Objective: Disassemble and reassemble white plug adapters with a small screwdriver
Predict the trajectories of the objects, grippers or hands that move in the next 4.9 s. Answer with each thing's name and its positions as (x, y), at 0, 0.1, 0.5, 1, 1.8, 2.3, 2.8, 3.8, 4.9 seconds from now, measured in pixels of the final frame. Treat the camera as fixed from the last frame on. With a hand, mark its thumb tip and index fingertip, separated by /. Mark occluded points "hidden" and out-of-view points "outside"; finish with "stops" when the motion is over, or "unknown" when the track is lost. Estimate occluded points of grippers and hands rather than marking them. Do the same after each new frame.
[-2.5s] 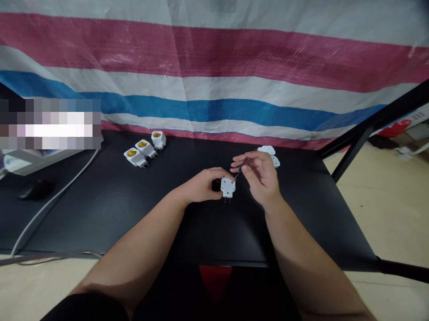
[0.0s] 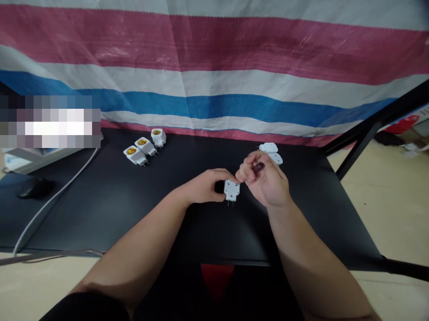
small purple-handled screwdriver: (253, 171) (251, 169) (251, 170) (248, 169) (249, 167) (245, 172) (239, 172) (237, 173) (240, 175)
right hand: (262, 153)/(248, 164) (263, 156)/(252, 161) (263, 156)/(253, 162) (261, 155)/(253, 164) (263, 154)/(255, 161) (253, 162)/(248, 165) (241, 167)/(238, 163) (242, 168)/(240, 161) (250, 165)/(248, 165)

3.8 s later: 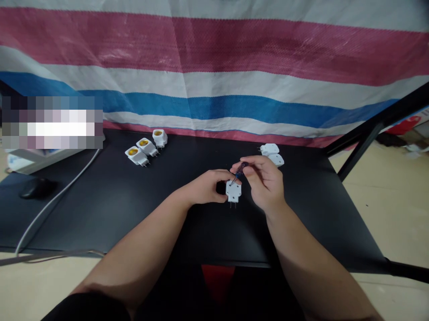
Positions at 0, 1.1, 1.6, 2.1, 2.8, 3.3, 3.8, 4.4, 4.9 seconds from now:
small purple-handled screwdriver: (239, 174) (242, 176) (242, 173) (250, 173) (247, 174) (241, 177) stops
left hand: (226, 197)/(242, 188) (226, 198)/(236, 192) (226, 198)/(237, 191) (226, 198)/(236, 191) (223, 191)/(235, 183) (224, 191)/(234, 183) (223, 191)/(233, 185) stops
right hand: (244, 169)/(242, 162) (252, 166)/(250, 166) (253, 164)/(243, 168) (261, 156)/(245, 168) (258, 163)/(253, 166) (244, 175)/(239, 173) (254, 165)/(243, 174) (253, 168)/(246, 171) (254, 164)/(240, 179)

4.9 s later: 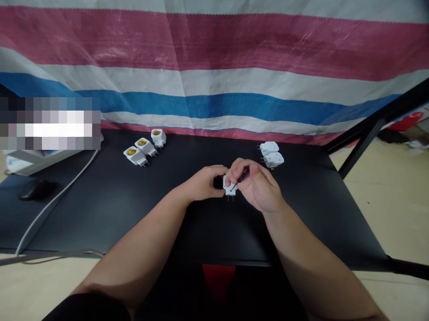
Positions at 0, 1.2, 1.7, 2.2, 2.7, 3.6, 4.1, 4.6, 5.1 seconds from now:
white plug adapter body: (229, 186) (219, 173) (219, 173) (223, 174) (224, 176) (224, 176) (221, 172) (220, 175) (223, 179)
white adapter cover plate: (229, 185) (219, 171) (219, 172) (223, 173) (224, 175) (224, 175) (221, 171) (220, 174) (223, 179)
small purple-handled screwdriver: (241, 177) (241, 193) (243, 192) (243, 192) (243, 192) (243, 192) (240, 190) (249, 167) (240, 169)
left hand: (223, 191)/(231, 186) (221, 174)/(224, 167) (224, 181)/(224, 168) (223, 183)/(224, 167) (225, 187)/(227, 172) (224, 185)/(227, 170) (221, 180)/(228, 166) (219, 182)/(227, 169) (224, 186)/(234, 174)
right hand: (252, 163)/(238, 177) (227, 174)/(226, 172) (225, 181)/(222, 170) (226, 182)/(223, 169) (228, 187)/(226, 174) (228, 185)/(226, 171) (229, 185)/(230, 170) (248, 159)/(247, 151) (240, 170)/(238, 157)

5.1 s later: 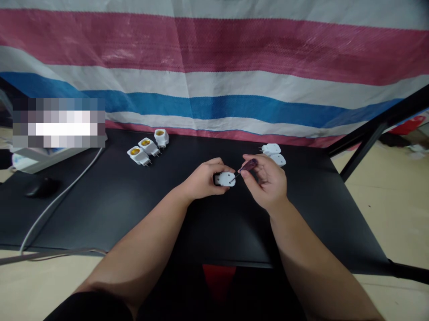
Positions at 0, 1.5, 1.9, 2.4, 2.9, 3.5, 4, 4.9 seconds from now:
white plug adapter body: (226, 180) (229, 186) (230, 186) (230, 185) (231, 185) (231, 185) (224, 177) (214, 163)
white adapter cover plate: (226, 179) (229, 185) (230, 185) (230, 184) (231, 185) (231, 185) (224, 177) (214, 161)
small purple-handled screwdriver: (244, 169) (243, 175) (247, 175) (259, 167) (251, 171) (253, 169) (263, 165) (234, 185)
left hand: (226, 187)/(236, 174) (233, 194)/(238, 186) (233, 194)/(238, 186) (232, 194)/(239, 183) (232, 194)/(240, 180) (233, 194)/(239, 181) (225, 185)/(232, 172) (217, 169)/(217, 156)
right hand: (244, 171)/(242, 158) (252, 165)/(243, 166) (258, 163)/(252, 167) (277, 151)/(265, 162) (260, 161)/(258, 164) (268, 153)/(255, 168) (285, 148)/(275, 156) (228, 180)/(231, 170)

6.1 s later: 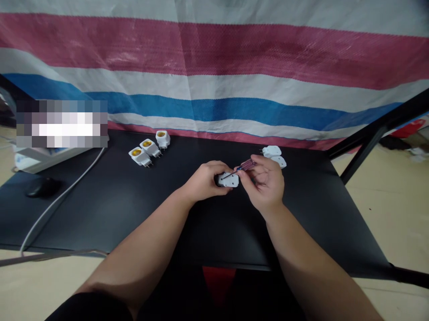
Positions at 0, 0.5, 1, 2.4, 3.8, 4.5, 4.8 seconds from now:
white plug adapter body: (229, 180) (230, 182) (228, 180) (229, 175) (221, 166) (226, 166) (230, 169)
white adapter cover plate: (229, 179) (230, 181) (228, 179) (231, 167) (237, 166) (222, 190) (222, 190)
small purple-handled screwdriver: (240, 168) (240, 173) (254, 165) hidden hidden hidden hidden
left hand: (230, 189)/(235, 177) (231, 188)/(235, 177) (228, 187)/(235, 175) (229, 177)/(217, 165) (218, 167)/(212, 161) (222, 168)/(215, 162) (227, 172)/(223, 166)
right hand: (242, 174)/(250, 158) (243, 177)/(250, 166) (255, 166)/(267, 151) (234, 175)/(236, 167) (238, 175)/(240, 169) (231, 174)/(239, 163) (231, 172)/(235, 162)

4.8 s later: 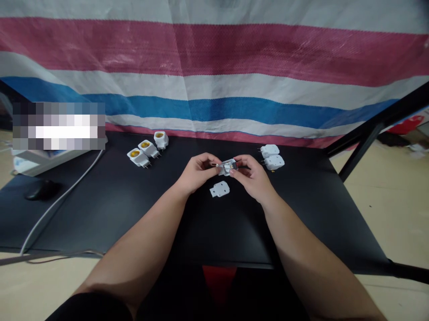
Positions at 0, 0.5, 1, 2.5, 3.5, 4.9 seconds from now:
white plug adapter body: (227, 168) (229, 166) (228, 167) (223, 159) (226, 164) (230, 168)
right hand: (228, 171)/(233, 161) (230, 169)/(237, 164) (229, 169)/(236, 166) (228, 172)/(234, 165) (243, 166)/(241, 160) (231, 177)/(233, 163)

